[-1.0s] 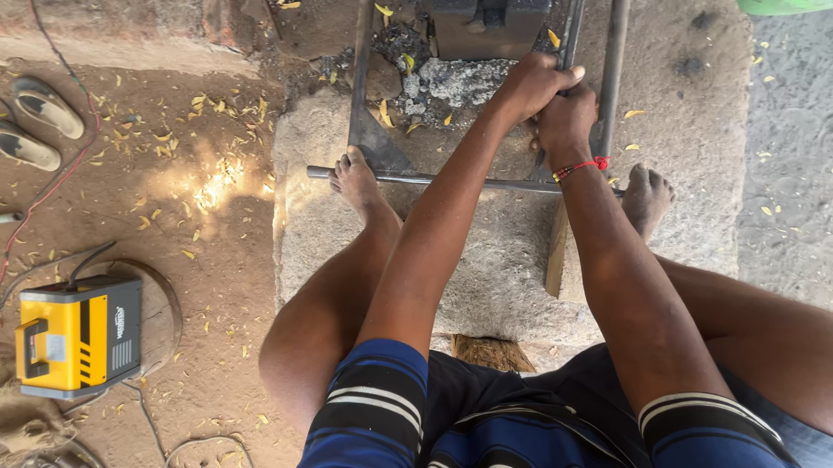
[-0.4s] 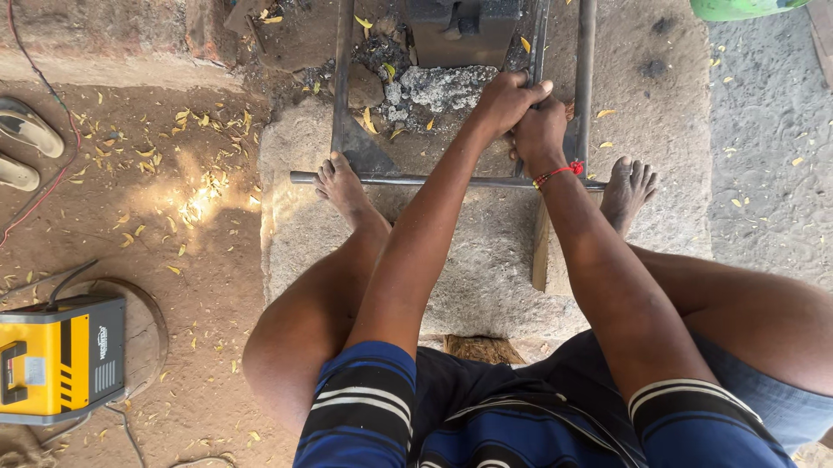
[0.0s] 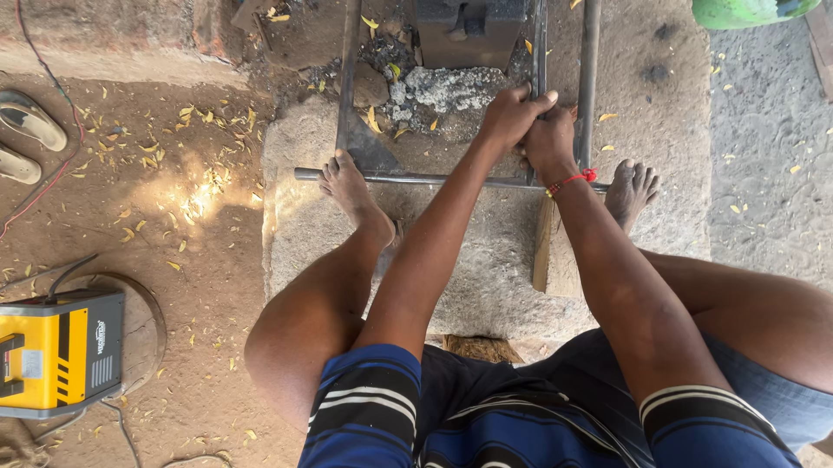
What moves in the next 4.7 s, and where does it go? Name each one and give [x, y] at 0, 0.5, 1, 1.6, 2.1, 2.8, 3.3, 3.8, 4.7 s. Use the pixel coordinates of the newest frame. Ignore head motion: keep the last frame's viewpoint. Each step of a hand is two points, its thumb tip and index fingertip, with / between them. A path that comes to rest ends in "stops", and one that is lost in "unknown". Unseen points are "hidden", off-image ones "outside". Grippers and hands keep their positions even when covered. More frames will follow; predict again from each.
long metal tongs: [540, 55] [555, 36] [531, 26] [526, 42] [534, 58] [554, 69] [581, 72] [618, 78] [564, 59]
left hand: [552, 95]/[541, 109] [545, 64]/[545, 68] [549, 68]/[545, 80] [532, 71]/[533, 81] [544, 83]/[545, 94] [567, 93]/[567, 109] [600, 117]/[596, 132] [651, 131]/[611, 116] [583, 98]/[555, 84]
right hand: [526, 114]/[521, 124] [542, 74]/[533, 74] [530, 74]/[520, 79] [521, 82]/[515, 86] [528, 94]/[521, 100] [547, 104]/[542, 118] [577, 132]/[571, 141] [625, 144]/[616, 157] [549, 120]/[541, 130]

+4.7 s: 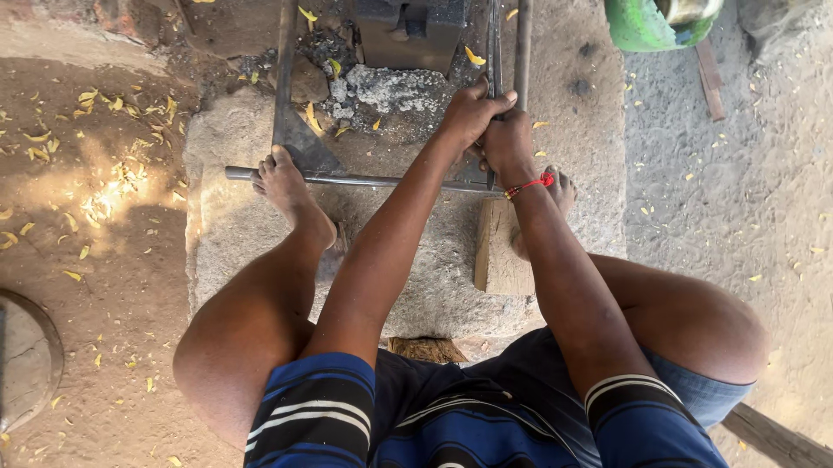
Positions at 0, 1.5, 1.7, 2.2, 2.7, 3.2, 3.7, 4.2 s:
long metal tongs: [495, 58] [496, 52] [500, 53] [510, 62] [514, 62] [504, 67] [380, 55] [411, 38]
flat metal blade: hidden hidden hidden hidden hidden outside [341, 8] hidden
left hand: [512, 96]/[488, 82] [513, 79]/[504, 87] [517, 82]/[494, 75] [530, 91]/[520, 92] [537, 99]/[522, 92] [508, 76]/[511, 110] [415, 53]/[422, 67] [442, 39]/[426, 61]
right hand: [482, 115]/[476, 125] [482, 102]/[478, 113] [487, 104]/[484, 119] [499, 114]/[497, 125] [510, 122]/[505, 131] [498, 137]/[494, 143] [408, 108]/[408, 127] [417, 114]/[417, 125]

